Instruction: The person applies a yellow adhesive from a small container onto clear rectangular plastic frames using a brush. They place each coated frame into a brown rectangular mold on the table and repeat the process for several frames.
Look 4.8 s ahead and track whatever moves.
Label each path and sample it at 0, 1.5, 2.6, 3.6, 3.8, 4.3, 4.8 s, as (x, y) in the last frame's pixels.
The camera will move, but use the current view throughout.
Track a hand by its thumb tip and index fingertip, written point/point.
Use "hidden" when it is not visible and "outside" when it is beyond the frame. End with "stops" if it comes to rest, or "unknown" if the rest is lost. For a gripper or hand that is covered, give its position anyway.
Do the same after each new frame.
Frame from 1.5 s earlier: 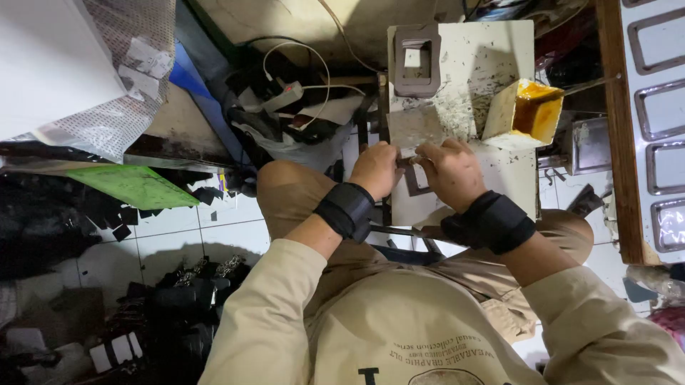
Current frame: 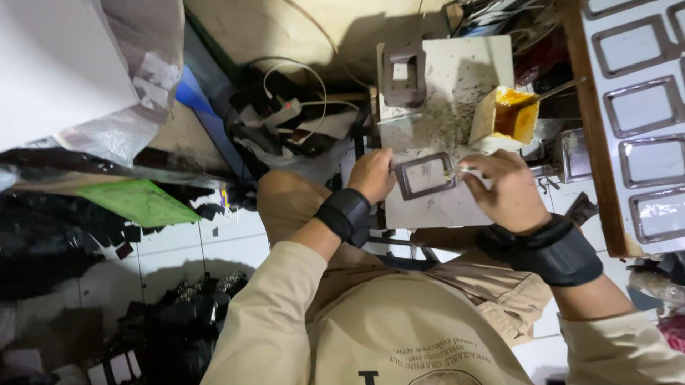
small white glue brush: (462, 169) (516, 147) (510, 152) (508, 147) (508, 148) (508, 157) (502, 154)
brown rectangular frame: (425, 175) (427, 190) stops
left hand: (392, 175)/(389, 168) (419, 132)/(418, 126) (404, 155)/(389, 140) (406, 151)/(397, 139) (405, 151)/(396, 139) (408, 156)/(400, 130) (410, 154)/(402, 128)
right hand: (463, 175)/(460, 164) (521, 152)/(526, 142) (515, 160)/(520, 148) (513, 152)/(519, 141) (513, 151)/(520, 142) (509, 162)/(518, 155) (505, 160)/(511, 151)

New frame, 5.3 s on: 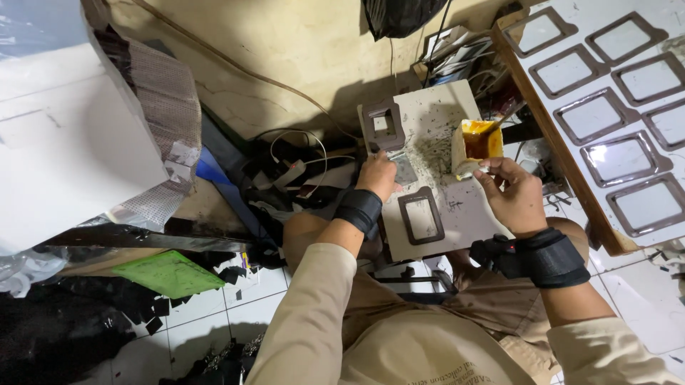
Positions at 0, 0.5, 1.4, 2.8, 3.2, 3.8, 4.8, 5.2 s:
small white glue brush: (472, 172) (471, 172) (477, 169) (478, 146) (456, 148) (443, 154) (471, 165) (480, 136)
clear rectangular plastic sheet: (399, 169) (399, 169) (402, 168) (398, 181) (418, 188) (415, 181) (409, 163) (397, 164)
left hand: (397, 186)/(389, 173) (408, 186)/(391, 175) (405, 177)/(399, 172) (403, 174)/(412, 159) (417, 187)/(426, 174) (414, 190)/(428, 174) (404, 175)/(412, 158) (394, 165)/(396, 156)
right hand: (476, 175)/(480, 166) (473, 175)/(477, 165) (479, 171)/(483, 162) (477, 147)/(476, 137) (463, 153)/(458, 140) (447, 155)/(446, 147) (482, 173)/(476, 157) (481, 137)/(483, 129)

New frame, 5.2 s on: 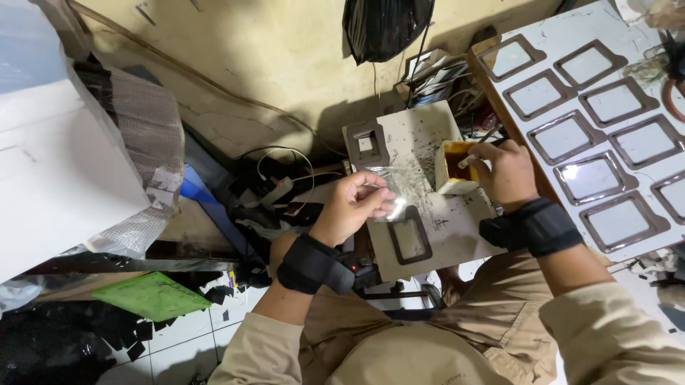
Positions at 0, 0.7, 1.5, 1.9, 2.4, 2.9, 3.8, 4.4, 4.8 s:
small white glue brush: (469, 161) (476, 172) (441, 165) (441, 178) (439, 200) (455, 196) (451, 179) (447, 200) (456, 201)
clear rectangular plastic sheet: (389, 196) (397, 193) (405, 194) (402, 189) (398, 185) (384, 180) (408, 190) (405, 190) (403, 183)
left hand: (386, 193)/(387, 183) (393, 199)/(397, 182) (404, 203)/(406, 181) (404, 200)/(407, 177) (401, 193)/(402, 172) (392, 183)/(384, 177) (409, 194)/(394, 188) (407, 186)/(392, 180) (399, 180)/(385, 172)
right hand: (470, 163)/(472, 155) (480, 167)/(478, 164) (442, 166)/(447, 155) (441, 179)/(447, 170) (440, 202)/(444, 193) (461, 201)/(466, 194) (457, 185)/(458, 177) (455, 207)/(452, 202) (465, 210)/(467, 206)

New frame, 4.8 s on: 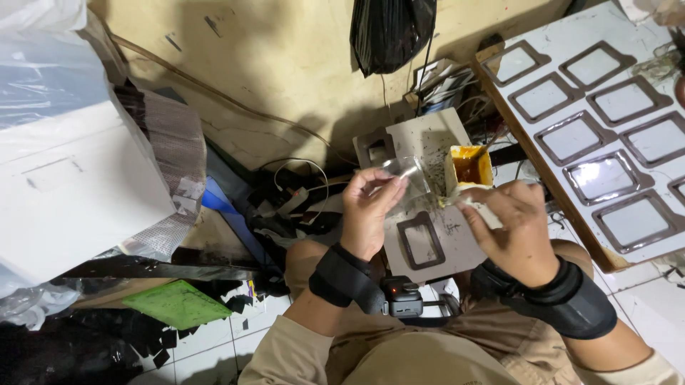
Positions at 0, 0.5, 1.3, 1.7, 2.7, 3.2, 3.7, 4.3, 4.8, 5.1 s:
small white glue brush: (458, 199) (467, 179) (450, 171) (447, 173) (444, 200) (443, 217) (485, 211) (468, 195) (462, 201) (461, 205)
clear rectangular plastic sheet: (407, 184) (393, 191) (416, 202) (416, 199) (404, 188) (401, 194) (393, 189) (377, 183) (380, 181) (384, 186)
left hand: (403, 181)/(389, 174) (409, 195)/(389, 183) (416, 206)/(407, 182) (414, 206)/(408, 179) (406, 194)/(397, 168) (403, 193)/(390, 168) (393, 195)/(383, 173) (380, 190)/(365, 170) (383, 185)/(373, 170) (388, 187)/(378, 175)
right hand: (468, 208)/(469, 204) (469, 181)/(486, 188) (454, 176)/(462, 168) (450, 177)/(455, 171) (448, 206)/(451, 203) (449, 226)/(451, 222) (491, 225)/(493, 213) (464, 199)/(461, 193) (462, 211)/(460, 209) (460, 215)/(464, 213)

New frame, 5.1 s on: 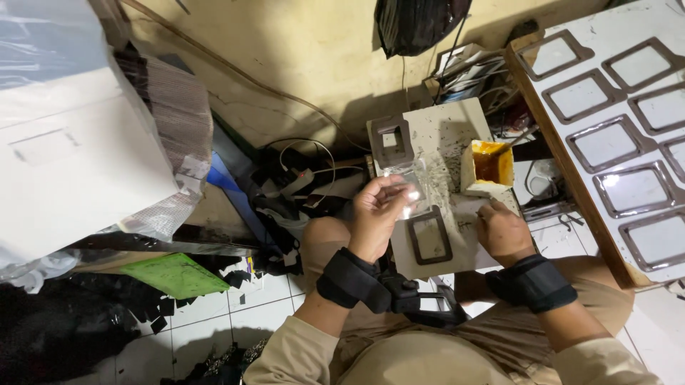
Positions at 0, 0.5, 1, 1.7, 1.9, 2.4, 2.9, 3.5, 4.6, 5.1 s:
clear rectangular plastic sheet: (407, 189) (417, 192) (434, 210) (442, 219) (445, 220) (446, 229) (432, 230) (423, 233) stops
left hand: (411, 191)/(400, 176) (420, 195)/(416, 179) (435, 212)/(432, 193) (442, 223)/(439, 202) (441, 225)/(434, 197) (427, 229)/(419, 221) (414, 236)/(412, 232) (406, 240)/(406, 240) (404, 236)/(402, 238) (402, 236)/(401, 238)
right hand: (478, 220)/(482, 218) (480, 199)/(497, 206) (464, 224)/(462, 215) (465, 242)/(452, 234) (463, 240)/(450, 233) (458, 238)/(467, 191) (447, 234)/(458, 203) (436, 237)/(446, 225) (439, 234)/(442, 232) (438, 234)/(442, 233)

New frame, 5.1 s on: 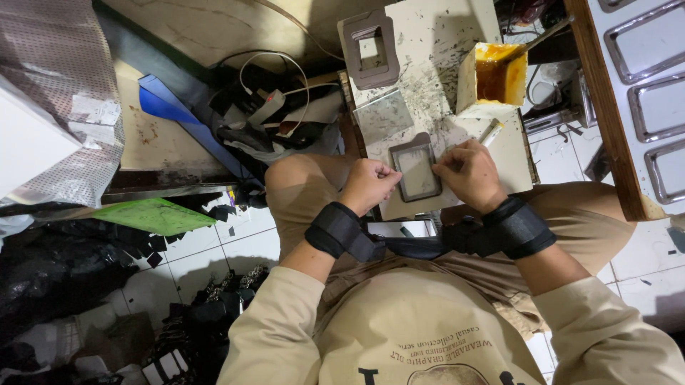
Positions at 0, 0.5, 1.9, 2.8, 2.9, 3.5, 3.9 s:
brown rectangular frame: (415, 170) (415, 170) (415, 170) (415, 170) (415, 170) (425, 174) (429, 176)
clear rectangular plastic sheet: (415, 171) (416, 171) (420, 172) (419, 171) (419, 172) (423, 177) (427, 180)
left hand: (397, 173)/(396, 175) (396, 173)/(396, 175) (401, 174)/(400, 179) (402, 175)/(398, 177) (400, 176)/(395, 177) (398, 166)/(388, 156) (407, 161)/(395, 159)
right hand: (437, 169)/(442, 167) (437, 169)/(441, 167) (438, 169)/(444, 167) (438, 171)/(446, 164) (437, 170)/(448, 159) (435, 163)/(451, 139) (411, 164)/(439, 136)

